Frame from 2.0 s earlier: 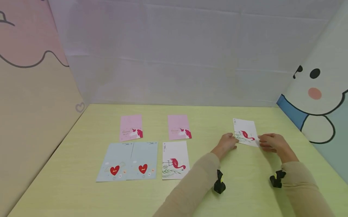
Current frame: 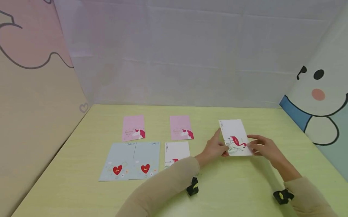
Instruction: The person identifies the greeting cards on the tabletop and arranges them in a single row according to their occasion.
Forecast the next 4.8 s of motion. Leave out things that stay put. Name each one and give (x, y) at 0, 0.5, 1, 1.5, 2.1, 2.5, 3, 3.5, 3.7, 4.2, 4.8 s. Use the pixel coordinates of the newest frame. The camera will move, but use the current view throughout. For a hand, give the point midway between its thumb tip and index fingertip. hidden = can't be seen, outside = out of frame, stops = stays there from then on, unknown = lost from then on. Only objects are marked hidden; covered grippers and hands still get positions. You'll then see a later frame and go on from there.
white flamingo greeting card: (235, 137) (230, 139) (222, 140) (213, 143) (207, 148) (206, 153) (205, 157) (205, 158) stops
left hand: (224, 137) (217, 139) (209, 141) (200, 144) (193, 148) (192, 153) (192, 157) stops
right hand: (247, 139) (241, 141) (234, 141) (225, 143) (217, 146) (216, 150) (214, 153) (213, 154) stops

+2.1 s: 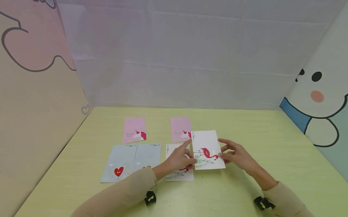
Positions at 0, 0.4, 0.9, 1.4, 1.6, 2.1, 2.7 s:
white flamingo greeting card: (208, 149) (207, 154) (206, 158) (206, 159) stops
left hand: (194, 150) (193, 154) (193, 158) stops
right hand: (218, 147) (217, 151) (215, 154) (214, 156) stops

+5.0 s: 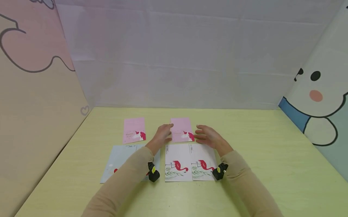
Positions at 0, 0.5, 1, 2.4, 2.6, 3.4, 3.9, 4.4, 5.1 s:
pink unicorn greeting card: (183, 130) (184, 129) (185, 128) (198, 129) (201, 130) (209, 132) (215, 134) (221, 137) (231, 144)
left hand: (171, 125) (171, 126) (172, 127) (186, 129) (189, 130) (197, 132) (203, 134) (208, 136) (218, 143)
right hand: (197, 127) (193, 130) (195, 129) (208, 132) (210, 134) (220, 136) (225, 139) (231, 140) (241, 142)

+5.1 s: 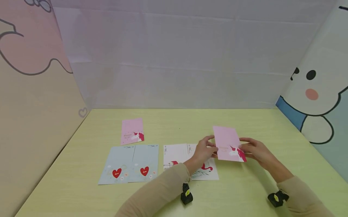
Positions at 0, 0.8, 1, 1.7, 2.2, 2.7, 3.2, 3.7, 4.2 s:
pink unicorn greeting card: (229, 143) (236, 151) (237, 153) (237, 158) stops
left hand: (216, 142) (224, 151) (224, 153) (224, 158) (225, 161) (226, 163) (226, 164) (213, 146) (171, 127)
right hand: (238, 142) (244, 148) (244, 151) (245, 156) (245, 157) (245, 157) (247, 155) (244, 136) (225, 123)

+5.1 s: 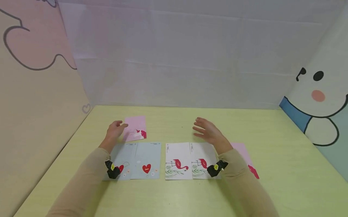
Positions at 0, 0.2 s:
right hand: (197, 120) (189, 120)

